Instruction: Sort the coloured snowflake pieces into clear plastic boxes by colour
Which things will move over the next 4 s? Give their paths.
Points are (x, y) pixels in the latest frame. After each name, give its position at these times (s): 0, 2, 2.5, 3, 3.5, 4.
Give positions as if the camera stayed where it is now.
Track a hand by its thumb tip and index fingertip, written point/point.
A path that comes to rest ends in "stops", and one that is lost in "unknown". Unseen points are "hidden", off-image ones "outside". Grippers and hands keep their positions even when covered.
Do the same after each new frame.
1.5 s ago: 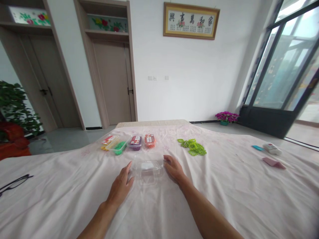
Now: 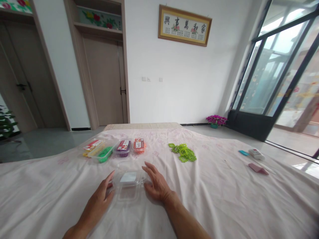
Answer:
clear plastic box: (129, 187) (124, 179) (130, 178) stops
clear lid with red and white label: (129, 181) (121, 173) (167, 157) (190, 149) (182, 150) (173, 151)
pile of lime green snowflake pieces: (183, 153) (183, 153) (183, 153) (183, 153) (181, 153) (175, 164)
left hand: (112, 189)/(113, 173) (121, 184)/(122, 166) stops
right hand: (148, 186)/(143, 168) (134, 173)/(131, 174) unknown

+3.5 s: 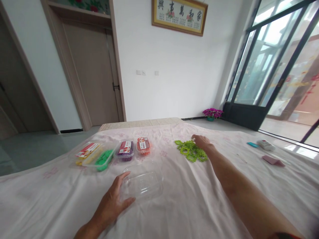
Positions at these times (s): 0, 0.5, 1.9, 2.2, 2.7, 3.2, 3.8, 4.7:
clear plastic box: (143, 186) (141, 186) (140, 191) (139, 189) (137, 186) (135, 185) stops
clear lid with red and white label: (198, 149) (188, 152) hidden (193, 179) (191, 172) stops
lime green square ring piece: hidden hidden hidden hidden hidden hidden (192, 179) (124, 187)
pile of lime green snowflake pieces: (192, 151) (188, 165) (185, 178) (175, 178) (165, 181) stops
left hand: (130, 196)/(128, 173) (131, 197)/(128, 173) (132, 196)/(128, 174) (130, 196)/(127, 174) (130, 192)/(125, 174) (128, 188)/(122, 178) (129, 190)/(124, 182) (130, 193)/(128, 176)
right hand: (195, 141)/(193, 139) (187, 146)/(183, 145) (206, 161)/(203, 159) (187, 163)/(184, 158) (196, 162)/(195, 157) (185, 159)/(185, 163) (191, 175)/(192, 175) (158, 162)/(156, 159)

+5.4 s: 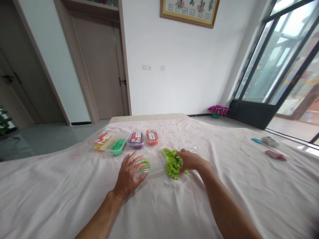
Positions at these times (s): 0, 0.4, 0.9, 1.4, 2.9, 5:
lime green square ring piece: hidden (181, 155) (157, 156) (152, 161) (152, 161) hidden
left hand: (146, 173)/(146, 166) (145, 172)/(144, 172) (146, 172)/(146, 171) (143, 169)/(145, 163) (146, 171)/(145, 159) (151, 172)/(146, 169)
right hand: (182, 173)/(174, 157) (186, 153)/(179, 151) (165, 151)/(162, 146) (177, 158)/(175, 154) (173, 157)/(171, 154) (154, 161)/(159, 168)

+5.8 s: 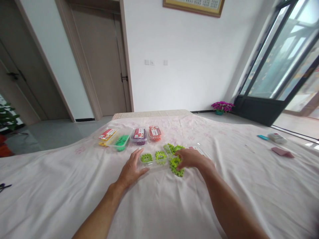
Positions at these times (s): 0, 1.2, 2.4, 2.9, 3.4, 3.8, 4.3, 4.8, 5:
lime green perforated snowflake piece: (178, 171) (178, 171) (178, 171) (178, 171) (174, 155) (170, 140) (151, 154) (148, 155) (148, 155)
left hand: (147, 168)/(143, 149) (146, 166)/(144, 150) (146, 165)/(145, 152) (145, 163)/(144, 152) (145, 164)/(144, 152) (144, 165)/(145, 153) (145, 166)/(146, 151) (146, 166)/(148, 155) (146, 166)/(148, 157)
right hand: (179, 169)/(175, 157) (154, 161)/(154, 166) (172, 148)/(171, 148) (181, 170)/(175, 163) unknown

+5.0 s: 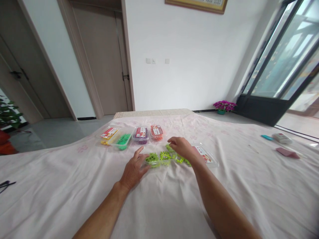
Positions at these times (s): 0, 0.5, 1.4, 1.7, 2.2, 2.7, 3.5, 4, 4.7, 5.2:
lime green square ring piece: hidden (176, 159) (176, 174) (175, 174) (174, 142) (163, 155) stops
lime green snowflake piece: hidden hidden hidden hidden hidden hidden hidden hidden (191, 157) (186, 146)
right hand: (171, 145)/(168, 143) (181, 165)/(179, 160) (181, 163)/(176, 157) (177, 175)/(174, 167) (176, 141)/(178, 140) (165, 155)/(165, 154) (164, 154)/(165, 156) (162, 155)/(165, 159) (189, 152)/(188, 146) (187, 150)/(187, 145)

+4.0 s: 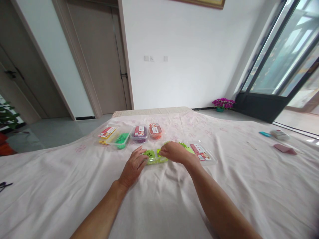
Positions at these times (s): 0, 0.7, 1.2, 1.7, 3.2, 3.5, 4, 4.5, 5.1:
lime green snowflake piece: hidden (189, 155) (184, 144) (163, 148) (180, 145) (179, 139) (163, 150) stops
right hand: (161, 153)/(164, 157) (188, 149)/(187, 144) (185, 148)/(185, 143) (166, 145)/(161, 146) (181, 148)/(180, 143) (179, 137)/(179, 134) (162, 145)/(160, 143) (178, 145)/(177, 138) (185, 147)/(181, 143)

